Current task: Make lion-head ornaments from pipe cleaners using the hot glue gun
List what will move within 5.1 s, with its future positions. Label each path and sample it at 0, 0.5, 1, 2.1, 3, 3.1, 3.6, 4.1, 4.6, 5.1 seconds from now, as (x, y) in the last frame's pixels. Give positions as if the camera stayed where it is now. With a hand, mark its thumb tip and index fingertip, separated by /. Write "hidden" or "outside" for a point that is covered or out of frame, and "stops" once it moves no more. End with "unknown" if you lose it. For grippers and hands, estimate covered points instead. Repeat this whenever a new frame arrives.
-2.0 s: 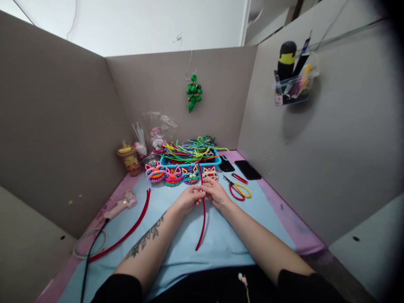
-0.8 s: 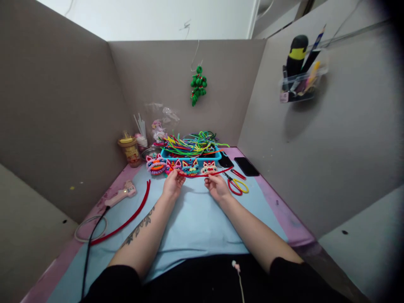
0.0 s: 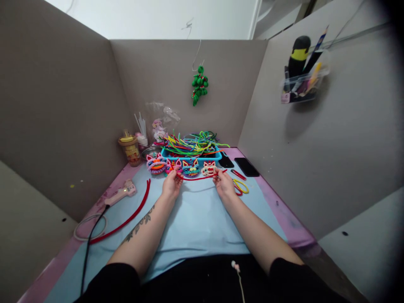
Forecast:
red pipe cleaner: (198, 178) (198, 180) (199, 187) (198, 191) (200, 185) (200, 186) (199, 185) (201, 187) (197, 184) (201, 189)
left hand: (176, 170)/(178, 168) (175, 171)/(171, 165) (194, 178)/(193, 175) (194, 178)/(193, 180) (188, 173)/(190, 169) (191, 176)/(193, 170) (193, 179)/(193, 173) (198, 187)/(201, 180) (193, 178)/(192, 178) (199, 182)/(200, 185)
right hand: (218, 169)/(217, 170) (222, 169)/(224, 169) (211, 174)/(211, 172) (202, 182)/(200, 181) (213, 172)/(216, 171) (212, 173)/(214, 171) (204, 180)/(202, 178) (206, 181)/(198, 180) (205, 176)/(203, 175) (200, 182)/(200, 183)

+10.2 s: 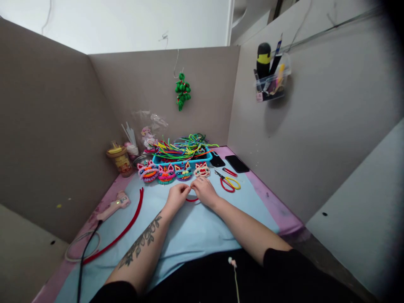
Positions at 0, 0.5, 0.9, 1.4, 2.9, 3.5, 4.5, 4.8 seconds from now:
red pipe cleaner: (192, 195) (186, 183) (193, 186) (192, 188) (194, 191) (194, 191) (193, 196) (191, 197)
left hand: (190, 189)/(190, 191) (180, 180)/(180, 182) (190, 185)/(189, 186) (188, 184)/(188, 185) (190, 186)/(189, 188) (191, 186)/(190, 187) (192, 189)/(192, 193) (191, 191)/(190, 194)
right hand: (193, 187)/(191, 188) (196, 179)/(196, 178) (195, 181)/(194, 185) (194, 182)/(193, 185) (194, 185)/(192, 179) (195, 183)/(194, 184) (194, 186)/(194, 185) (194, 186)/(195, 179)

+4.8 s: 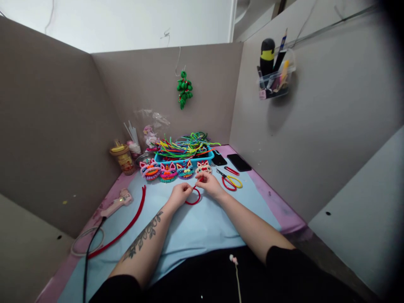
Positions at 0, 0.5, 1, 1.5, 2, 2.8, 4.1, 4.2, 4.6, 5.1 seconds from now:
right hand: (195, 184)/(197, 177) (194, 185)/(193, 180) (195, 186)/(193, 185) (194, 190)/(195, 188) (195, 187)/(195, 187) (196, 190)/(194, 191) (198, 177)/(195, 181) (197, 180)/(196, 182) (198, 192)/(197, 193) (192, 192)/(197, 191)

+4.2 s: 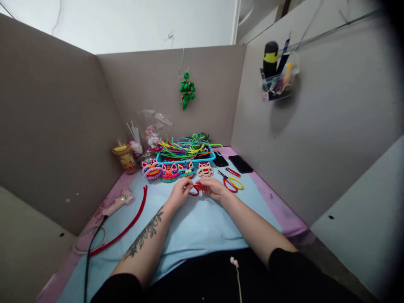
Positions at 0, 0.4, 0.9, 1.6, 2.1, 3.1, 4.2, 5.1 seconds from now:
right hand: (199, 180)/(197, 182) (199, 193)/(198, 193) (193, 192)/(198, 192) (196, 187)/(197, 189) (196, 185)/(195, 182) (197, 185)/(197, 188) (195, 191)/(195, 192) (195, 188)/(196, 189)

